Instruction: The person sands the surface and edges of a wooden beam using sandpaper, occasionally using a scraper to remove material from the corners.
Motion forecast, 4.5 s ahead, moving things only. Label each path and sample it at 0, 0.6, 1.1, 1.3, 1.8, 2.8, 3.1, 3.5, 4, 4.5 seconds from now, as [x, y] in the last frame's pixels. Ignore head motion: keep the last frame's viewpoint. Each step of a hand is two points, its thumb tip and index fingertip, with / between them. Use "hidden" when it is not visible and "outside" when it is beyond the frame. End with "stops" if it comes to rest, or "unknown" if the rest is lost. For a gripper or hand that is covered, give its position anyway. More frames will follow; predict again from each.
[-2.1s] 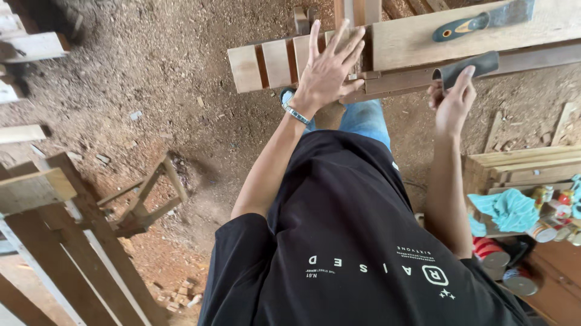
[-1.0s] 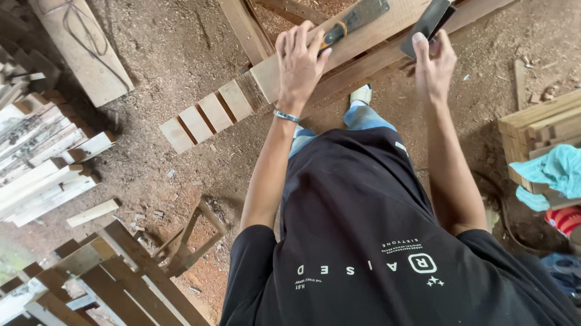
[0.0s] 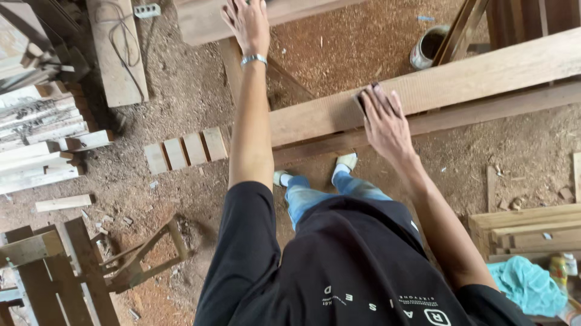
dark folded sandpaper: [370, 98] [359, 104] [281, 117] [274, 106] [263, 106] [263, 110] [268, 103] [273, 114] [286, 104] [277, 108]
right hand: [367, 113]/[367, 91] [344, 116]/[359, 93] [272, 130]/[273, 112] [266, 116]/[268, 102] [257, 111]/[261, 99] [258, 117]/[260, 103] [267, 114]/[266, 100] [272, 125]/[269, 111] [282, 114]/[283, 100] [274, 121]/[273, 104]

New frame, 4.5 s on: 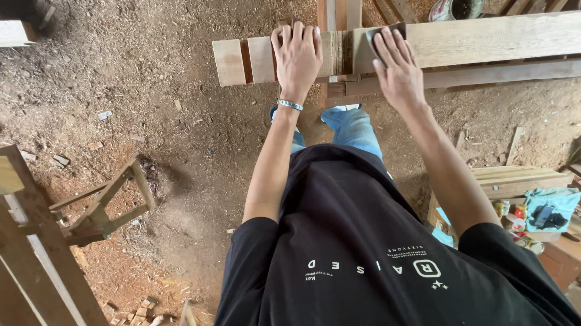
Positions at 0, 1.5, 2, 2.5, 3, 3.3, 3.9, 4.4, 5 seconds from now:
dark folded sandpaper: [386, 39] [406, 19] [427, 24] [432, 30] [428, 45] [407, 50] [364, 59] [367, 62] [380, 54]
right hand: [376, 56]/[379, 32] [392, 31]/[402, 14] [417, 23]/[418, 16] [423, 34]/[430, 16] [419, 52]/[426, 37] [390, 31]/[395, 35] [342, 77]/[362, 47] [338, 92]/[366, 51] [348, 77]/[373, 38]

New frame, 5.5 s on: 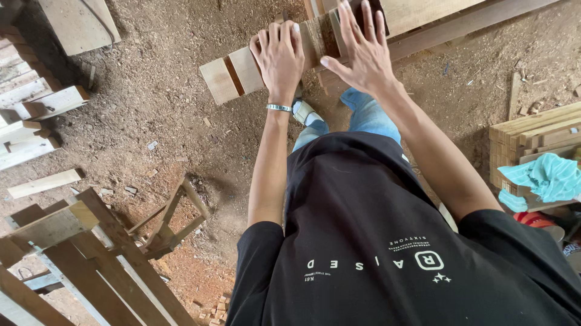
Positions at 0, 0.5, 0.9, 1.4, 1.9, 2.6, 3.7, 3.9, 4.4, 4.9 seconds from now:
dark folded sandpaper: [365, 18] [355, 25] [356, 30] [358, 29] [353, 24] [374, 22] [393, 25] [369, 40] [381, 34] [369, 29]
left hand: [296, 29]/[291, 26] [298, 29]/[292, 31] [298, 29]/[291, 31] [299, 29]/[291, 31] [300, 28]/[292, 26] [301, 29]/[295, 24] [294, 45]/[290, 35] [290, 52]/[290, 44] [292, 51]/[289, 49] [279, 57]/[283, 54]
right hand: [321, 57]/[344, 4] [324, 66]/[342, 13] [327, 75]/[349, 14] [328, 79]/[350, 14] [316, 71]/[340, 11] [340, 60]/[357, 10] [366, 63]/[371, 20] [352, 84]/[351, 39] [364, 84]/[363, 33] [345, 83]/[345, 30]

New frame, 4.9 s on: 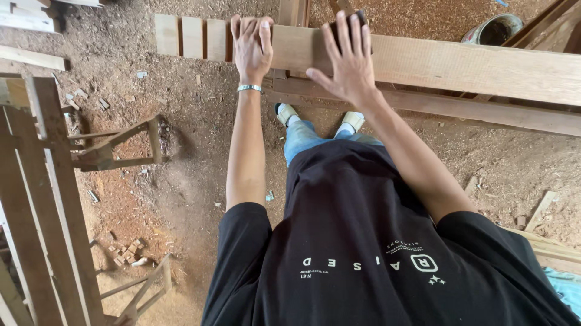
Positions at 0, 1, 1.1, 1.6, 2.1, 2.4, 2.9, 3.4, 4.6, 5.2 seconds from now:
dark folded sandpaper: [346, 34] [342, 38] [370, 39] [330, 28] [361, 24] [325, 39] [278, 32] [281, 22] [290, 33] [232, 36]
left hand: [262, 23]/[269, 27] [276, 18]/[284, 11] [279, 19]/[286, 11] [287, 27]/[289, 15] [239, 4]/[258, 2] [220, 10]/[240, 13] unknown
right hand: [309, 72]/[327, 26] [317, 57]/[334, 25] [345, 52]/[367, 23] [296, 45]/[321, 15] [329, 19]/[358, 1] [294, 65]/[308, 32] [247, 59]/[258, 23] [250, 48]/[275, 9] [420, 13]/[418, 10] [378, 14]/[393, 26]

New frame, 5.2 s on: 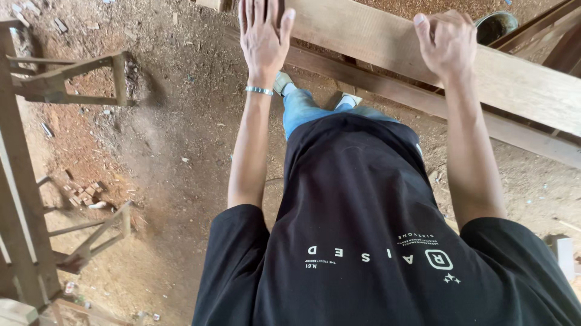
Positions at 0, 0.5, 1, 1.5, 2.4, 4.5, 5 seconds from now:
dark folded sandpaper: [261, 7] [280, 13] [330, 32] [332, 24] [251, 12] hidden outside
left hand: [298, 13]/outside [302, 30]/[293, 0] [346, 63]/[344, 26] [359, 44]/[345, 5] [284, 12]/outside unknown
right hand: [424, 21]/[430, 34] [420, 18]/[424, 32] [420, 19]/[421, 30] [421, 20]/[425, 34] [420, 20]/[425, 35] [415, 15]/[429, 48] [414, 9]/[427, 44]

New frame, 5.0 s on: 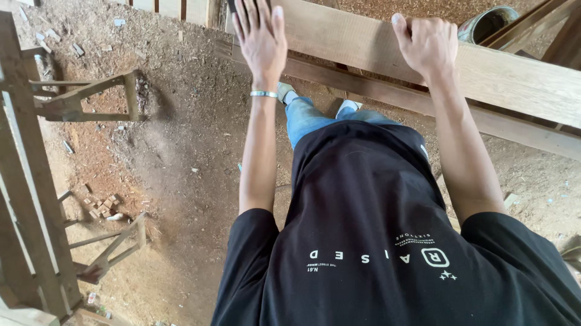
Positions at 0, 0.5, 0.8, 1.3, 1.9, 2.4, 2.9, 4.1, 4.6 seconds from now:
dark folded sandpaper: [247, 11] [309, 37] [317, 26] [424, 27] [442, 2] [497, 25] [455, 36] [487, 49] [463, 33]
left hand: [283, 11]/outside [329, 57]/[324, 22] [347, 39]/[331, 4] [406, 19]/outside outside outside outside outside [397, 21]/outside
right hand: [397, 16]/[413, 48] [403, 23]/[404, 31] [423, 23]/[426, 14] [403, 39]/[432, 5] [417, 1]/outside [467, 18]/outside [423, 35]/[458, 9] [453, 58]/[484, 25] [430, 47]/[463, 11]

